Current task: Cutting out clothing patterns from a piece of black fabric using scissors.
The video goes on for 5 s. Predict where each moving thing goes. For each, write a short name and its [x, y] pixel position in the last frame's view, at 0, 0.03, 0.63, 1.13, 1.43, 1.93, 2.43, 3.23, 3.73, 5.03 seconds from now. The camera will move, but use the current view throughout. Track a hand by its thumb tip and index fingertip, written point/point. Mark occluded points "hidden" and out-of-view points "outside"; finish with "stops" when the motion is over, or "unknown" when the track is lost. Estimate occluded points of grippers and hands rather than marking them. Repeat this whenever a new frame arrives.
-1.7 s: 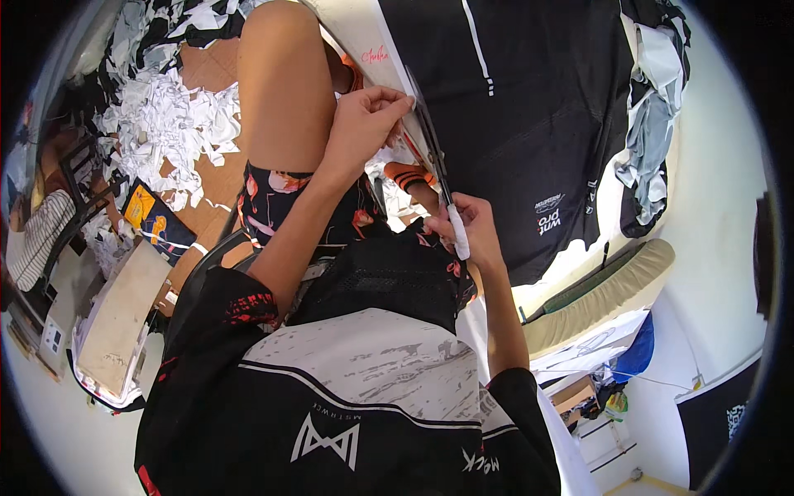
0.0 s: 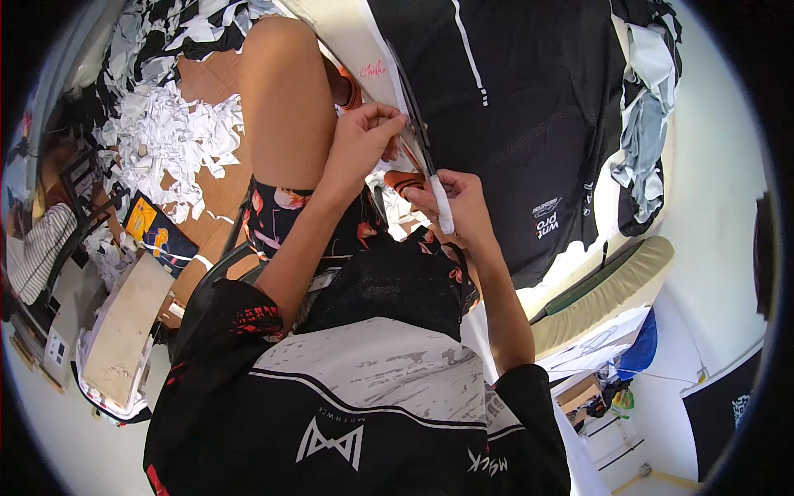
large scissors with white-wrapped handle: [419, 134] [419, 132] [419, 116] [415, 109] [414, 97] [411, 88] [419, 87] [413, 100] [413, 98] [395, 69]
black printed fabric panel: [511, 114] [511, 114] [512, 111] [513, 103] [513, 100] [514, 95] [506, 84] [517, 82] [507, 74] [498, 76]
left hand: [403, 118]/[404, 123] [404, 118]/[405, 123] [407, 118]/[408, 121] [409, 121]/[410, 122] [410, 122]/[411, 124] [414, 127]/[415, 129] [350, 34]/[343, 19] outside outside [325, 44]/[354, 16]
right hand: [406, 193]/[415, 194] [406, 192]/[415, 194] [405, 173]/[414, 178] [399, 168]/[409, 176] [402, 148]/[410, 159] [401, 140]/[409, 150] [416, 138]/[426, 152] [401, 152]/[421, 166] [407, 151]/[420, 165] [381, 129]/[401, 138]

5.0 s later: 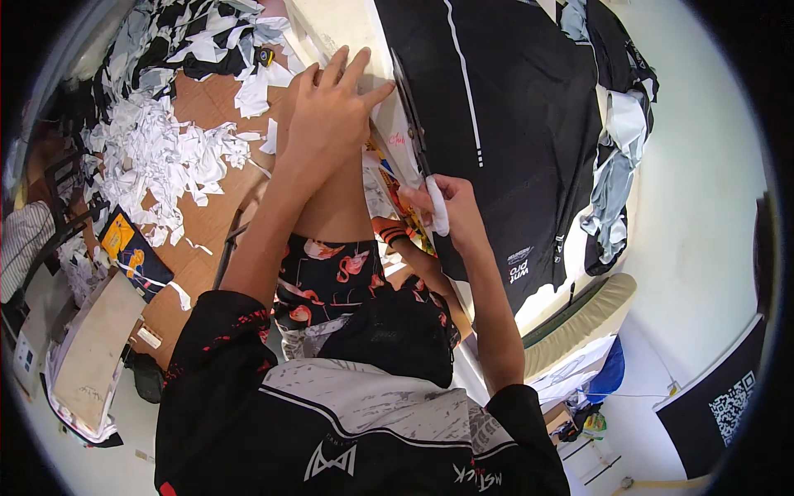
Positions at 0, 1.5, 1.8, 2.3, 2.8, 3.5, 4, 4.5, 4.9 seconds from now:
large scissors with white-wrapped handle: [417, 139] [406, 92] [403, 78] [393, 54] [395, 46] [451, 67] [525, 233] [521, 295] [534, 313]
black printed fabric panel: [502, 155] [507, 144] [504, 145] [505, 141] [507, 140] [502, 152] [502, 152] [462, 87] [484, 212]
left hand: [359, 105]/[389, 83] [360, 110]/[387, 87] [363, 109]/[387, 88] [364, 113]/[390, 87] [362, 116]/[383, 92] [370, 115]/[387, 90] [415, 184]/[419, 153] outside [476, 268]/[514, 259]
right hand: [401, 193]/[413, 201] [392, 133]/[401, 146] [391, 121]/[401, 141] [383, 92]/[386, 108] [384, 83]/[393, 101] [435, 122]/[442, 139] [497, 261]/[492, 271] [488, 311]/[484, 315] [503, 315]/[496, 322]

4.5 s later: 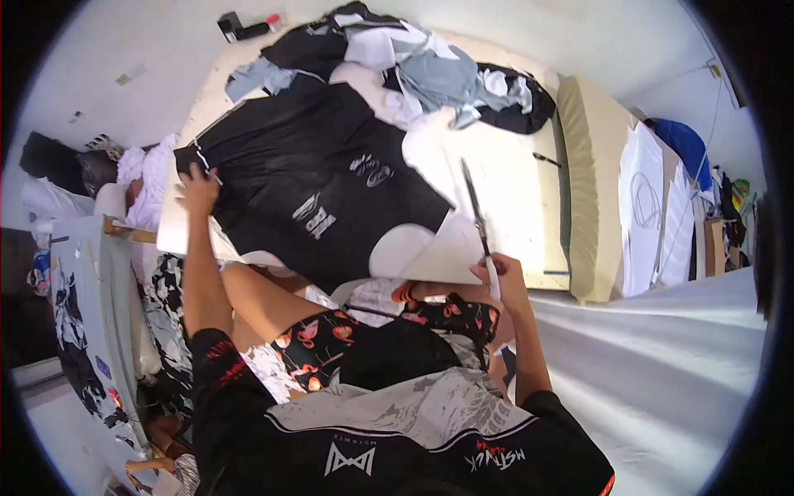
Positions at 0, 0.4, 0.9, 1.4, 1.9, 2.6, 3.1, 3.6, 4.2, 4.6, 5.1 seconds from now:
large scissors with white-wrapped handle: [480, 226] [513, 221] [487, 186] [501, 137] [487, 184] [452, 278] stops
black printed fabric panel: [310, 180] [398, 218] [422, 217] [396, 181] [378, 191] [390, 199] [393, 203] [394, 205] [397, 205] stops
left hand: [216, 172]/[193, 168] [437, 252]/[450, 213] [367, 159]/[368, 130] [323, 164]/[293, 133] [277, 126]/[261, 107] [404, 275]/[405, 277] [412, 262]/[415, 266] [408, 262]/[411, 265] [403, 260]/[406, 263] stops
right hand: [469, 268]/[477, 273] [489, 255]/[495, 265] [473, 220]/[483, 219] [492, 164]/[507, 163] [481, 226]/[492, 221] [482, 317]/[479, 313] [470, 315]/[474, 309] stops

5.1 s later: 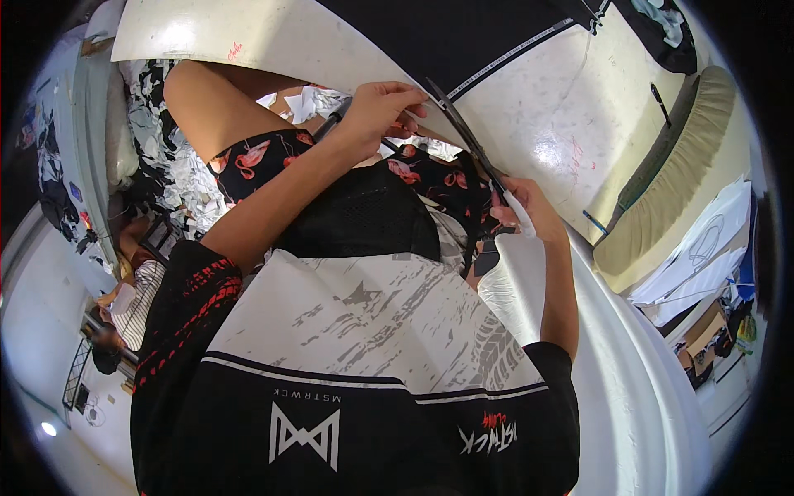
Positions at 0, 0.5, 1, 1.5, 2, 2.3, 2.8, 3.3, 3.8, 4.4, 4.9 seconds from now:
large scissors with white-wrapped handle: [475, 148] [473, 145] [475, 147] [477, 148] [470, 137] [468, 135] [465, 130] [463, 130] [463, 122] [468, 124] [467, 136]
left hand: [424, 95]/[425, 99] [424, 97]/[425, 101] [426, 98]/[426, 103] [425, 97]/[425, 103] [424, 98]/[425, 103] [424, 100]/[426, 104] [425, 100]/[427, 107] [428, 103]/[429, 110] [426, 110]/[429, 116] [429, 113]/[430, 119] [380, 145]/[374, 139]
right hand: [485, 213]/[498, 204] [484, 209]/[497, 200] [484, 208]/[501, 206] [490, 209]/[506, 204] [483, 197]/[501, 194] [479, 196]/[492, 192] [476, 191]/[493, 190] [475, 192]/[491, 188] [476, 182]/[501, 184] [477, 184]/[502, 181] [480, 198]/[499, 193]

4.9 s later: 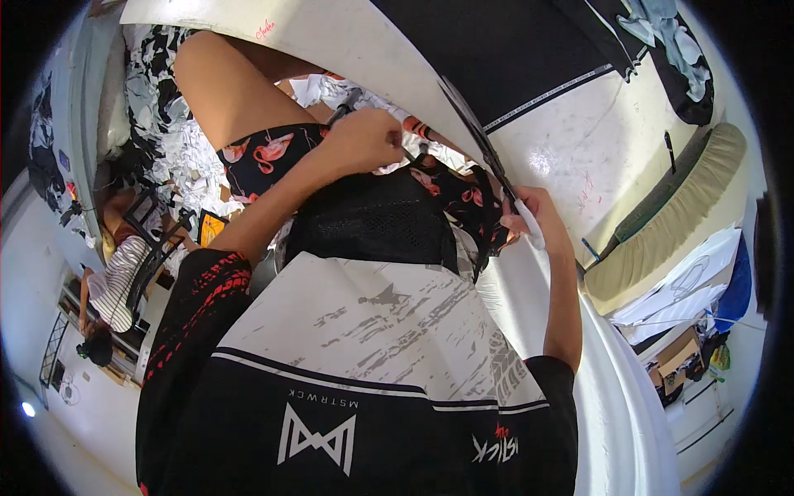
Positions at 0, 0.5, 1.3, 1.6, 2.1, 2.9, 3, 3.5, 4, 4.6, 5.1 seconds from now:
large scissors with white-wrapped handle: [489, 155] [485, 136] [485, 137] [485, 135] [485, 138] [479, 133] [480, 133] [478, 132] [477, 131] [472, 122] [467, 120]
black printed fabric panel: [494, 43] [494, 43] [490, 41] [490, 39] [486, 34] [482, 24] [483, 27] [483, 29] [484, 29] [483, 34] [484, 36]
left hand: [403, 152]/[396, 144] [422, 64]/[422, 71] [420, 82]/[417, 87] [416, 82]/[411, 74] [417, 58]/[421, 65] [416, 56]/[418, 64] [416, 58]/[418, 64] [415, 51]/[414, 57] [405, 56]/[408, 61] stops
right hand: [493, 218]/[510, 215] [488, 196]/[500, 194] [486, 200]/[506, 199] [487, 199]/[507, 198] [489, 204]/[507, 199] [487, 198]/[503, 193] [487, 197]/[503, 192] [486, 199]/[502, 192] [484, 198]/[500, 191] [479, 184]/[503, 183] [474, 182]/[494, 183]

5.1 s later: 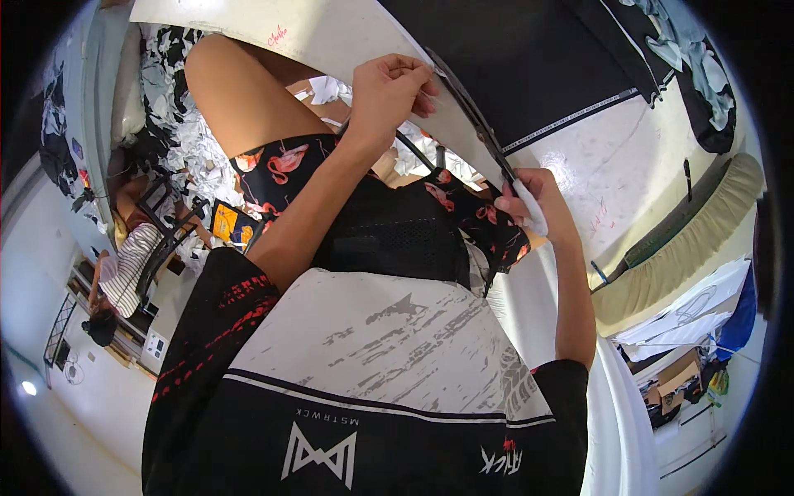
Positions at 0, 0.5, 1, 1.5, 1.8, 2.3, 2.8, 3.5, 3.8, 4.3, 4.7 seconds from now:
large scissors with white-wrapped handle: [486, 136] [479, 125] [472, 113] [477, 120] [475, 116] [476, 111] [473, 106] [455, 84] [444, 64] [442, 57] [445, 57]
black printed fabric panel: [509, 52] [507, 45] [500, 32] [503, 34] [504, 36] [508, 39] [506, 34] [503, 26] [504, 18] [494, 7] [494, 4]
left hand: [431, 67]/[430, 71] [434, 72]/[434, 76] [434, 78]/[435, 81] [429, 65]/[430, 71] [430, 69]/[432, 75] [433, 73]/[436, 77] [432, 75]/[436, 78] [431, 76]/[432, 80] [430, 78]/[434, 84] [436, 81]/[437, 86] [435, 84]/[438, 90]
right hand: [489, 201]/[509, 203] [477, 192]/[501, 194] [472, 183]/[500, 187] [478, 190]/[502, 192] [475, 184]/[502, 188] [476, 181]/[498, 181] [474, 172]/[497, 171] [458, 149]/[484, 152] [449, 126]/[476, 132] [446, 120]/[473, 126] [447, 124]/[478, 126]

